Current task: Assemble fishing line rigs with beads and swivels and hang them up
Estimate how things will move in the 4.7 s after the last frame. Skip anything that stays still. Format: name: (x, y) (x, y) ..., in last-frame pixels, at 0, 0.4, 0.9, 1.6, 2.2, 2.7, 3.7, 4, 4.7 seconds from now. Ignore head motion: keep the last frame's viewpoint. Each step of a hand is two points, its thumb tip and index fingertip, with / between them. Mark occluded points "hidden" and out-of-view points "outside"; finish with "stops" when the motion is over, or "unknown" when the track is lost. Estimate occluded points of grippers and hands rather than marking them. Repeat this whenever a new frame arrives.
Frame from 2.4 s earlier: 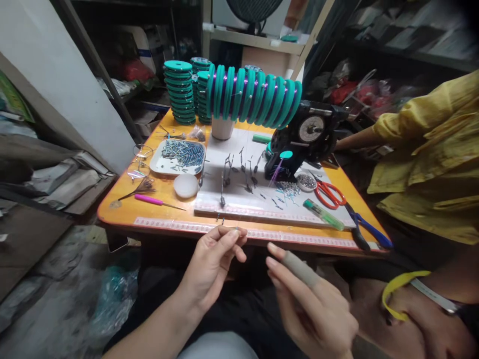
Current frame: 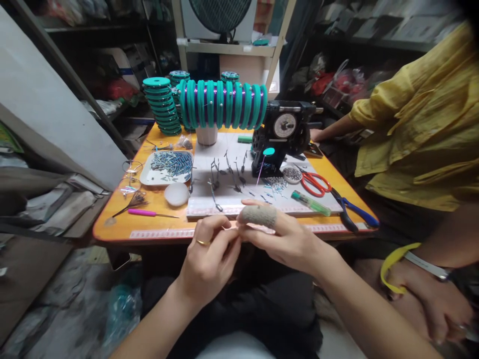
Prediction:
fishing line rig with blue sleeve: (238, 226) (246, 221) (256, 234) (274, 244) (273, 244) (277, 245) (240, 228) (226, 226) (227, 250)
left hand: (233, 235)/(243, 233) (240, 233)/(252, 239) (258, 237)/(256, 244) (276, 241)/(272, 251) (262, 242)/(270, 246) (277, 241)/(270, 256) (233, 232)/(236, 234) (222, 231)/(225, 233) (228, 248)/(229, 259)
right hand: (246, 228)/(239, 231) (237, 202)/(233, 210) (252, 245)/(250, 240) (290, 254)/(276, 248) (291, 255)/(279, 251) (301, 255)/(287, 251) (277, 249)/(275, 230) (253, 244)/(246, 233) (239, 246)/(233, 244)

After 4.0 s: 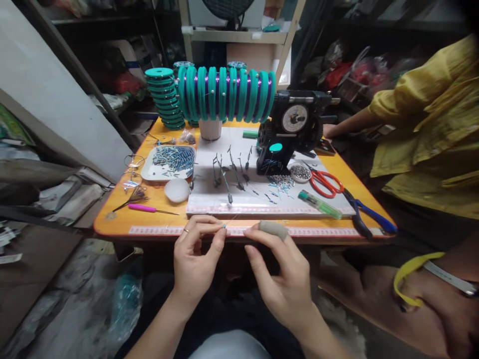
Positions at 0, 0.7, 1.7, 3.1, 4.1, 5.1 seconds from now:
green lighter: (320, 205) (320, 205) (320, 205) (320, 205) (339, 226) (271, 260)
fishing line rig with blue sleeve: (226, 226) (226, 251) (228, 275) (253, 251) (274, 256) (263, 252)
left hand: (222, 231)/(224, 233) (228, 249)/(229, 260) (234, 294)/(226, 307) (204, 206)/(210, 195) (272, 262)/(273, 266) (263, 254)/(264, 251)
right hand: (253, 247)/(246, 236) (240, 247)/(233, 245) (230, 252)/(229, 258) (263, 255)/(257, 254) (342, 225)/(330, 205) (270, 243)/(267, 263)

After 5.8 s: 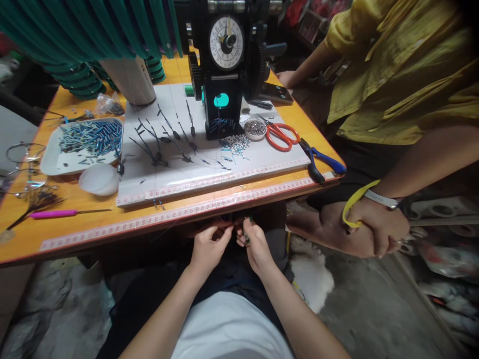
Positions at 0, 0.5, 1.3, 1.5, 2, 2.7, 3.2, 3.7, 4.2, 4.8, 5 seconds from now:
green lighter: (246, 236) (251, 226) (248, 235) (246, 238) (242, 238) (239, 238) (260, 246) (267, 271) (264, 265) (268, 156) (268, 156)
fishing line rig with blue sleeve: (233, 226) (238, 230) (237, 230) (234, 228) (231, 227) (230, 226) (241, 242) (228, 256) (224, 252) (202, 248) (199, 251)
left hand: (230, 227)/(232, 226) (237, 235)/(236, 225) (232, 232)/(236, 228) (230, 231)/(234, 227) (227, 228)/(230, 224) (228, 229)/(230, 224) (237, 243)/(229, 237) (231, 259)/(220, 246) (226, 253)/(214, 241) (195, 241)/(189, 241) (192, 246)/(186, 251)
right hand: (246, 218)/(238, 228) (242, 224)/(237, 229) (259, 214)/(242, 235) (250, 216)/(242, 241) (239, 217)/(238, 240) (237, 218)/(235, 240) (237, 249)/(238, 232) (230, 261)/(224, 257) (227, 255)/(224, 256) (246, 191)/(237, 177) (199, 261)/(191, 244)

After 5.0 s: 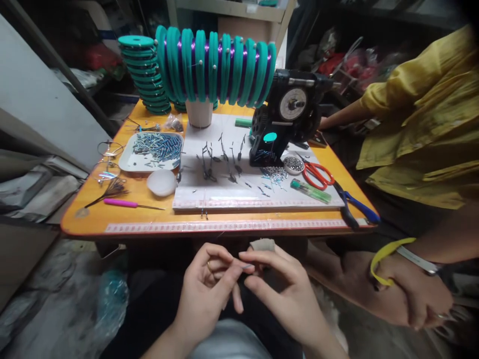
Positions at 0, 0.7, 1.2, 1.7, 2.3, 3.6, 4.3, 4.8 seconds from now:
fishing line rig with blue sleeve: (244, 267) (209, 248) (227, 248) (253, 251) (258, 252) (255, 251) (255, 254) (248, 253)
left hand: (240, 261)/(227, 264) (194, 263)/(191, 261) (226, 245)/(230, 241) (236, 254)/(243, 254) (247, 257)/(253, 255) (240, 257)/(245, 265) (239, 258)/(246, 267) (237, 256)/(246, 256)
right hand: (244, 277)/(240, 258) (231, 243)/(216, 238) (229, 253)/(219, 251) (253, 249)/(253, 249) (257, 252)/(250, 252) (248, 252)/(247, 256) (249, 254)/(248, 256) (248, 251)/(248, 249)

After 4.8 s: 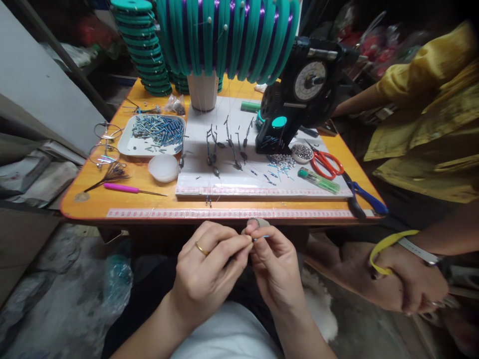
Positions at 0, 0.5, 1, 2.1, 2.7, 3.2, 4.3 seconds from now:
fishing line rig with blue sleeve: (255, 239) (253, 239) (251, 245) (246, 245) (253, 245) (251, 245) (243, 242)
left hand: (244, 243)/(254, 243) (241, 246)/(258, 241) (241, 242)/(249, 249) (238, 242)/(240, 255) (236, 245)/(240, 254) (244, 246)/(252, 243) (235, 241)/(241, 243)
right hand: (255, 238)/(255, 236) (254, 240)/(251, 243) (251, 243)/(249, 243) (244, 245)/(246, 247) (246, 253)/(251, 241) (249, 246)/(250, 248) (245, 189)/(230, 182)

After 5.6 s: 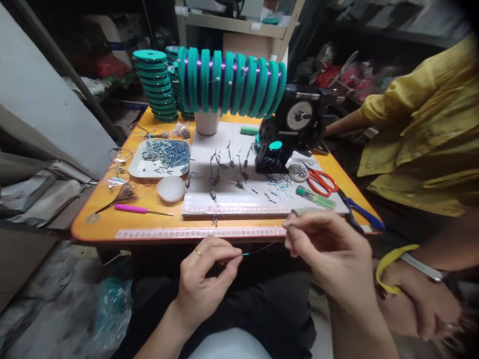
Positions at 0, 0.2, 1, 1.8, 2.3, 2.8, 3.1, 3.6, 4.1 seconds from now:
fishing line rig with blue sleeve: (245, 253) (249, 256) (254, 261) (252, 258) (252, 250) (231, 213) (234, 209) stops
left hand: (235, 255)/(241, 256) (236, 257)/(244, 258) (243, 260)/(250, 259) (249, 260)/(251, 257) (244, 251)/(249, 252) (221, 214)/(228, 213) (223, 212)/(231, 212) (224, 212)/(231, 211) (228, 213)/(234, 211)
right hand: (288, 231)/(294, 228) (284, 245)/(296, 246) (259, 267)/(270, 254) (256, 262)/(254, 262) (266, 247)/(262, 248) (270, 211)/(266, 206) (264, 224)/(257, 207) (263, 228)/(252, 207) (283, 232)/(272, 208)

